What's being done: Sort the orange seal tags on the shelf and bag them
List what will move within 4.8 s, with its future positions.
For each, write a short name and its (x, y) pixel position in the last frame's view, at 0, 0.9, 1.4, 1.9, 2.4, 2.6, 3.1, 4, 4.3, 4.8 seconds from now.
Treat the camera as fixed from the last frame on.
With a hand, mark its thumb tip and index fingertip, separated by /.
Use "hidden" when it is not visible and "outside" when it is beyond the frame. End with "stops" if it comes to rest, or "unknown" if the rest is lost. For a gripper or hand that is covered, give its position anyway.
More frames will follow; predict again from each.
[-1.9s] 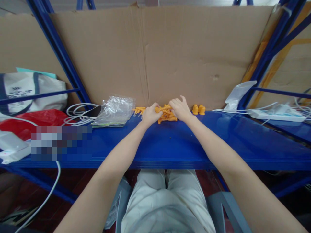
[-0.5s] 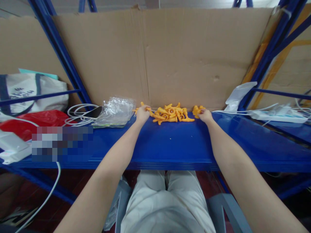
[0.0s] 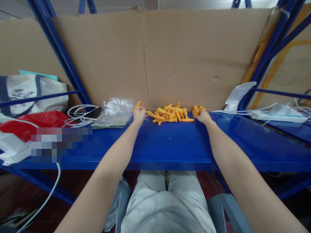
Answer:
right hand: (195, 116)/(197, 113) (195, 117)/(198, 115) (196, 116)/(198, 115) (196, 117)/(199, 115) (195, 116)/(198, 115) (195, 116)/(198, 115) (195, 116)/(198, 115) (183, 115)/(183, 113) stops

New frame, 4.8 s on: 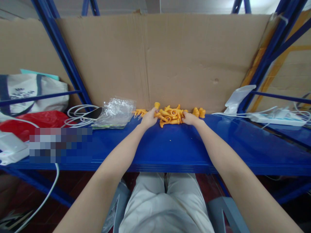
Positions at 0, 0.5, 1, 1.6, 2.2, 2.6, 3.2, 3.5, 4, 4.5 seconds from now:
orange seal pin with metal tip: (155, 113) (154, 112) (158, 111) (163, 108) (164, 111) (164, 112) (166, 114) (166, 115) (165, 115) (162, 116)
orange seal cap: (157, 106) (160, 107) (164, 105) (171, 104) (174, 106) (175, 108) (176, 112) (175, 112) (176, 111) (174, 114)
left hand: (155, 117)/(158, 113) (158, 111)/(158, 112) (157, 115)/(162, 114) (161, 113)/(167, 105) (162, 113)/(167, 109) (165, 113)/(169, 110) (166, 117)/(172, 114) (167, 117)/(172, 113) (168, 115)/(171, 114) (166, 115)/(168, 116)
right hand: (183, 118)/(183, 116) (183, 118)/(183, 116) (183, 113)/(182, 110) (172, 99)/(172, 105) (175, 96)/(174, 106) (176, 102)/(176, 106) (174, 104)/(175, 111) (177, 105)/(177, 111) (179, 104)/(179, 110) (168, 112)/(176, 116)

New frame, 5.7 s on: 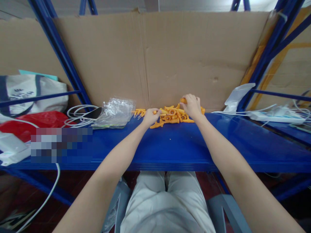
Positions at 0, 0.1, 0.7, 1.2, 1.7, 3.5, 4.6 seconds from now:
orange seal pin with metal tip: (156, 112) (156, 112) (152, 109) (155, 109) (150, 107) (140, 113) (140, 112)
orange seal cap: (184, 100) (191, 98) (204, 115) (203, 114) stops
left hand: (160, 111)/(161, 115) (160, 112)/(161, 115) (156, 107)/(159, 110) (148, 98)/(156, 103) (152, 108)/(151, 102) (147, 119)/(148, 114) (148, 117)/(147, 114)
right hand: (181, 102)/(181, 99) (188, 99)/(189, 97) (204, 113)/(205, 113) (202, 117)/(200, 115) (201, 118)/(200, 115) (199, 117)/(196, 118) (201, 115)/(198, 115)

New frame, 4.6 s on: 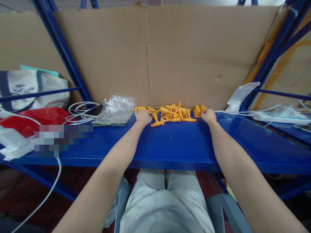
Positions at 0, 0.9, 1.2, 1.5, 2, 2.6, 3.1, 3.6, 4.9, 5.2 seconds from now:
orange seal pin with metal tip: hidden (152, 116) (153, 109) (163, 107) (163, 107) (164, 109) (167, 113) (167, 114) (166, 111) (166, 111)
orange seal cap: (155, 116) (157, 112) (160, 105) (171, 106) (172, 106) (173, 108) (176, 110) (175, 112) stops
left hand: (149, 115)/(148, 112) (153, 117)/(154, 114) (153, 111)/(156, 107) (162, 109)/(166, 107) (163, 109)/(167, 109) (166, 113)/(167, 113) (171, 114)/(171, 115) (169, 115)/(170, 116) (169, 113)/(170, 103) (169, 113)/(169, 104)
right hand: (203, 114)/(200, 114) (199, 101)/(197, 101) (186, 98)/(184, 99) (174, 102)/(174, 106) (172, 103)/(175, 104) (173, 103)/(177, 108) (179, 103)/(179, 110) (176, 106)/(176, 112) (172, 115)/(173, 114) (172, 114)/(173, 113)

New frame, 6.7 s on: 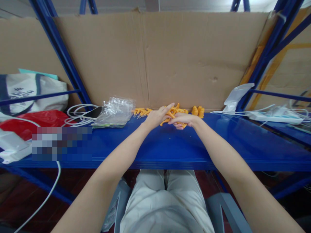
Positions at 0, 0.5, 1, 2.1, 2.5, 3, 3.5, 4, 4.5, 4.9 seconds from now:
orange seal cap: (174, 118) (173, 117) (172, 116) (171, 117) (172, 116) (172, 115) (171, 116) (171, 116) (172, 110) (174, 109)
left hand: (169, 116)/(172, 104) (163, 114)/(172, 104) (164, 115)/(171, 103) (163, 117)/(168, 106) (165, 116)/(170, 104) (165, 117)/(167, 107) (164, 119)/(165, 110) (158, 117)/(159, 110) (159, 115)/(160, 112) (161, 116)/(160, 118)
right hand: (167, 124)/(174, 123) (168, 124)/(172, 121) (172, 121)/(173, 124) (170, 121)/(170, 124) (171, 118)/(171, 119) (172, 117)/(173, 116) (172, 117)/(173, 116) (171, 117)/(172, 115) (175, 111)/(173, 109) (180, 107)/(173, 106)

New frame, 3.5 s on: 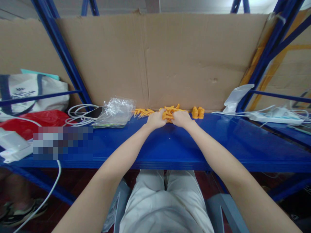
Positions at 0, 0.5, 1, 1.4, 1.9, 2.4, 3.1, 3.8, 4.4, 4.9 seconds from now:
orange seal pin with metal tip: (165, 116) (162, 116) (162, 113) (163, 114) (167, 116) (169, 114) (161, 106) (159, 105) stops
orange seal cap: (171, 116) (171, 116) (172, 111) (174, 110) (177, 108) (180, 107) (200, 100) (210, 114) (202, 115) (196, 116)
left hand: (164, 119)/(165, 110) (158, 117)/(159, 110) (159, 115)/(160, 112) (161, 116)/(160, 118) (168, 118)/(163, 123) (171, 115)/(167, 121) (160, 107)/(163, 112) (160, 109)/(162, 110) (157, 106)/(161, 110) (157, 106)/(162, 108)
right hand: (172, 117)/(173, 116) (171, 118)/(172, 115) (175, 112)/(173, 110) (179, 108)/(173, 107) (183, 106)/(176, 103) (186, 105)/(179, 100) (200, 102)/(199, 99) (206, 112)/(208, 116) unknown

